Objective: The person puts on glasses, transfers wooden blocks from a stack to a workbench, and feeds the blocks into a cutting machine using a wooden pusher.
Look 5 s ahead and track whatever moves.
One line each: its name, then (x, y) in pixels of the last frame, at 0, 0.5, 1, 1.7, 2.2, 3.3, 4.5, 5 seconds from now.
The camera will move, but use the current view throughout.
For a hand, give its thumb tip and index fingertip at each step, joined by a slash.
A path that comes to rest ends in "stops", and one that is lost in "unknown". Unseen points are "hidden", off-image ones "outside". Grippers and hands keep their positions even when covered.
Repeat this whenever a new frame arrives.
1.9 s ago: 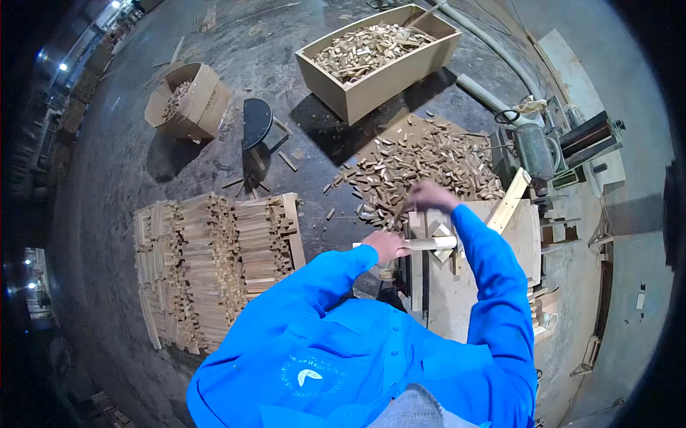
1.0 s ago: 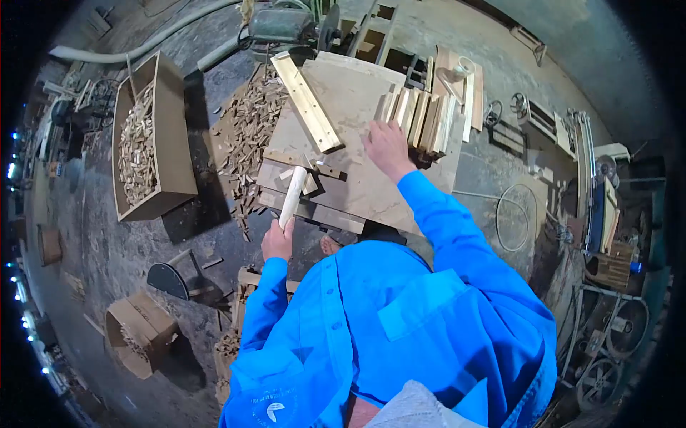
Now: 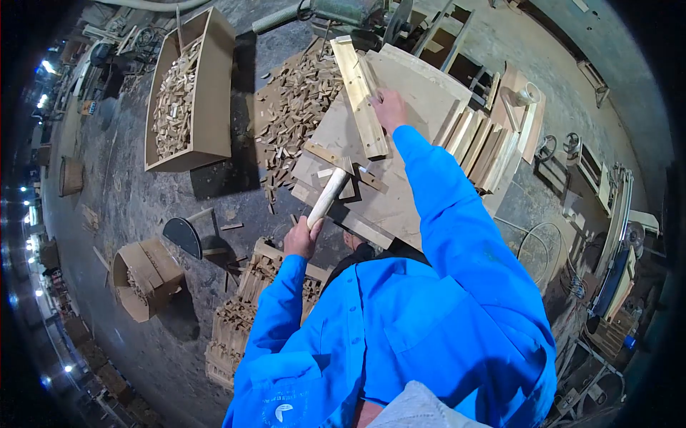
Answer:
pale wooden pusher handle: (326, 198) (332, 189) (352, 150) (355, 140) (342, 170) (357, 139) (340, 177) (351, 157)
short wooden strip: (369, 81) (372, 69) (394, 39) (407, 38) (384, 53) (398, 31) (375, 44) (388, 34)
left hand: (321, 221)/(307, 226) (328, 209)/(312, 215) (354, 165)/(338, 171) (360, 153)/(342, 160) (340, 188)/(325, 194) (360, 152)/(343, 160) (336, 194)/(321, 200) (350, 170)/(334, 178)
right hand: (371, 100)/(378, 93) (374, 84)/(380, 79) (395, 54)/(399, 52) (410, 48)/(411, 45) (390, 64)/(392, 63) (399, 32)/(400, 33) (379, 51)/(384, 55) (389, 35)/(391, 39)

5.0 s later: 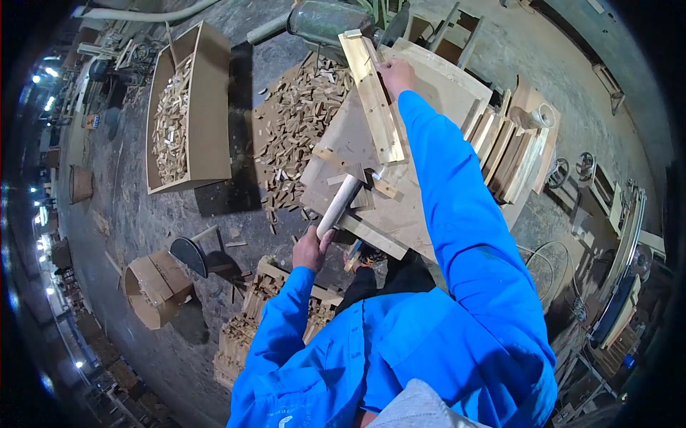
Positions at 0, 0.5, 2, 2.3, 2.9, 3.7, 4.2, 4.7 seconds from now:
pale wooden pusher handle: (338, 207) (344, 193) (314, 247) (314, 247) (322, 232) (322, 233) (322, 233) (329, 223)
short wooden strip: hidden hidden (447, 170) (447, 170) (462, 161) (417, 149) (368, 112) (369, 95)
left hand: (332, 231)/(317, 236) (339, 217)/(326, 219) (171, 260)/(177, 248) (262, 251)/(259, 243) (314, 259)/(302, 248) (313, 258)/(305, 252) (314, 255)/(305, 260) (319, 246)/(309, 252)
right hand: (378, 64)/(381, 68) (383, 59)/(391, 61) (359, 304)/(362, 291) (407, 279)/(417, 263) (433, 198)/(443, 187) (407, 190)/(415, 173) (373, 145)/(380, 134) (372, 126)/(379, 118)

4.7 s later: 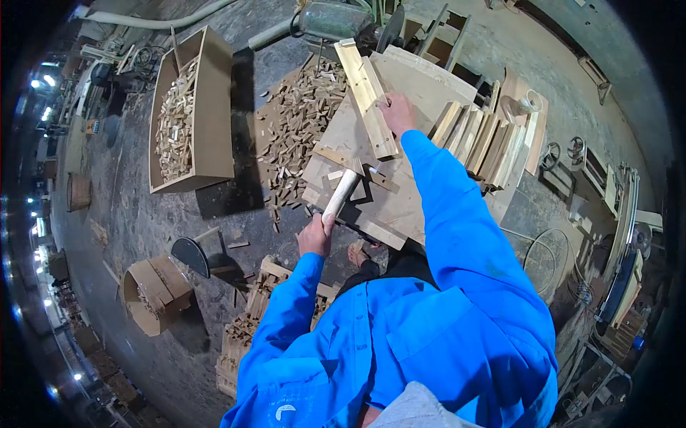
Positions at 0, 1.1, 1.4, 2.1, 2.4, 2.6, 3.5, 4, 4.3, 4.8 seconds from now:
pale wooden pusher handle: (339, 199) (350, 173) (340, 194) (345, 184) (355, 164) (357, 161) (336, 200) (340, 195) (350, 175) (354, 166)
short wooden strip: (373, 80) (392, 66) (375, 75) (376, 60) (386, 50) (388, 48) (369, 74) (368, 63) (376, 53) (381, 50)
left hand: (331, 215)/(320, 225) (345, 188)/(333, 197) (333, 209)/(323, 216) (336, 201)/(327, 209) (349, 181)/(337, 189) (350, 178)/(339, 186) (328, 217)/(319, 224) (331, 212)/(321, 221) (342, 193)/(331, 202) (345, 185)/(334, 192)
right hand: (377, 105)/(383, 99) (402, 84)/(406, 80) (384, 91)/(386, 88) (384, 74)/(383, 72) (392, 60)/(393, 59) (395, 58)/(394, 58) (376, 84)/(377, 83) (375, 74)/(376, 73) (383, 60)/(386, 62) (390, 57)/(392, 59)

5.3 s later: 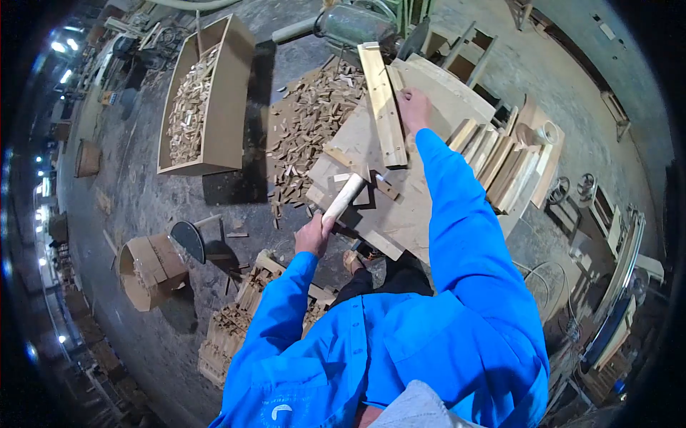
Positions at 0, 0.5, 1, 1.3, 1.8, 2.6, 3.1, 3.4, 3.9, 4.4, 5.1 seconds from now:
pale wooden pusher handle: (342, 201) (341, 199) (343, 195) (350, 188) (349, 187) (277, 282) (277, 282) (277, 282) (313, 264) (318, 250) (320, 234)
short wooden strip: (397, 83) (385, 71) (389, 66) (395, 61) (399, 64) (301, 256) (280, 302) (177, 245) hidden hidden hidden
short wooden strip: (462, 136) (462, 136) (462, 136) (462, 136) (462, 136) (462, 136) (462, 136) (462, 136) (462, 136) (416, 126) (385, 96)
left hand: (332, 217)/(322, 222) (329, 219)/(319, 226) (334, 214)/(323, 221) (338, 207)/(328, 215) (340, 206)/(331, 208) (296, 249)/(301, 241) (270, 295)/(277, 296) (174, 248)/(177, 243) (304, 248)/(296, 236) (321, 245)/(309, 246) (325, 240)/(311, 242)
right hand: (400, 91)/(404, 90) (390, 82)/(394, 84) (391, 73)/(396, 76) (395, 67)/(398, 68) (396, 67)/(402, 68) (303, 263)/(301, 253) (349, 266)/(350, 240) (347, 267)/(349, 244) (395, 231)/(415, 217) (406, 172)/(414, 167) (376, 127)/(384, 119)

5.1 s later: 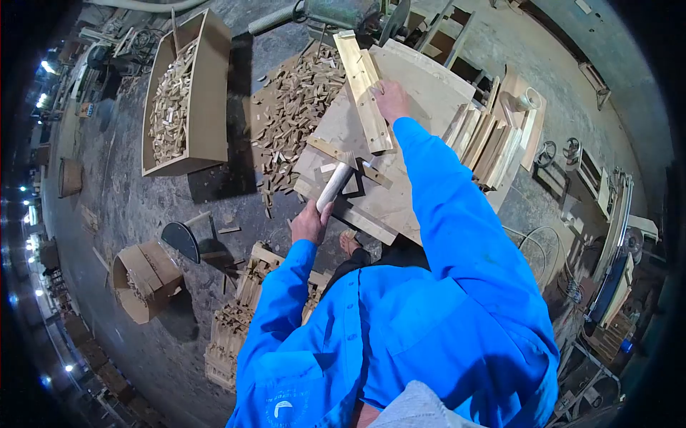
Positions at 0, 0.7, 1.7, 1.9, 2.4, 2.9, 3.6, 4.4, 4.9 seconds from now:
pale wooden pusher handle: (331, 189) (361, 142) (343, 169) (339, 177) (344, 169) (361, 138) (347, 161) (340, 176) (355, 146)
short wooden strip: (370, 72) (379, 51) (373, 62) (369, 62) (370, 53) (379, 40) (380, 59) (368, 53) (376, 39)
left hand: (331, 204)/(315, 211) (355, 162)/(339, 169) (342, 185)/(325, 192) (338, 193)/(321, 200) (342, 185)/(325, 192) (361, 153)/(342, 162) (346, 176)/(330, 182) (340, 190)/(323, 197) (358, 156)/(340, 166)
right hand: (372, 90)/(378, 84) (393, 58)/(397, 54) (391, 74)/(392, 71) (379, 68)/(381, 66) (382, 59)/(383, 57) (396, 40)/(397, 41) (394, 60)/(396, 58) (376, 53)/(380, 57) (390, 32)/(394, 37)

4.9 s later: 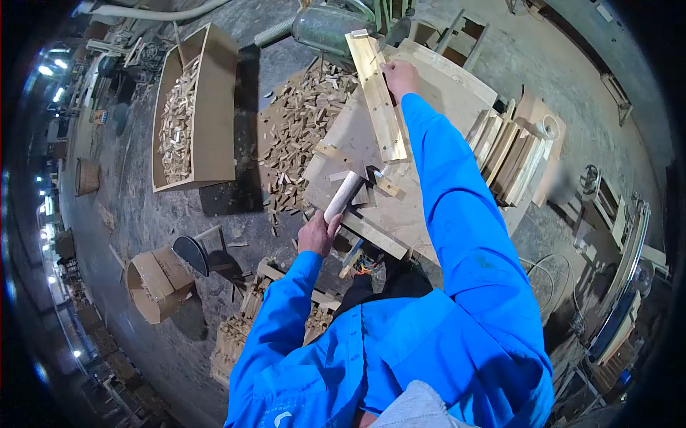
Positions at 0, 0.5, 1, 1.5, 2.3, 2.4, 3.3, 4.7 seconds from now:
pale wooden pusher handle: (341, 198) (337, 204) (313, 246) (313, 246) (313, 246) (313, 246) (322, 231) (332, 213)
short wooden strip: (378, 59) (391, 78) (294, 253) (279, 306) hidden hidden hidden hidden
short wooden strip: (477, 128) (477, 128) (477, 128) (477, 128) (477, 128) (477, 128) (399, 136) (383, 76)
left hand: (339, 216)/(323, 221) (338, 219)/(324, 222) (291, 255)/(292, 247) (280, 303)/(284, 303) (241, 251)/(241, 244) (278, 256)/(275, 247) (317, 255)/(306, 256) (329, 232)/(315, 237)
right hand: (381, 64)/(387, 69) (387, 77)/(394, 79) (302, 259)/(301, 249) (329, 270)/(322, 249) (337, 271)/(340, 244) (353, 260)/(365, 238) (403, 195)/(419, 183) (378, 102)/(385, 99)

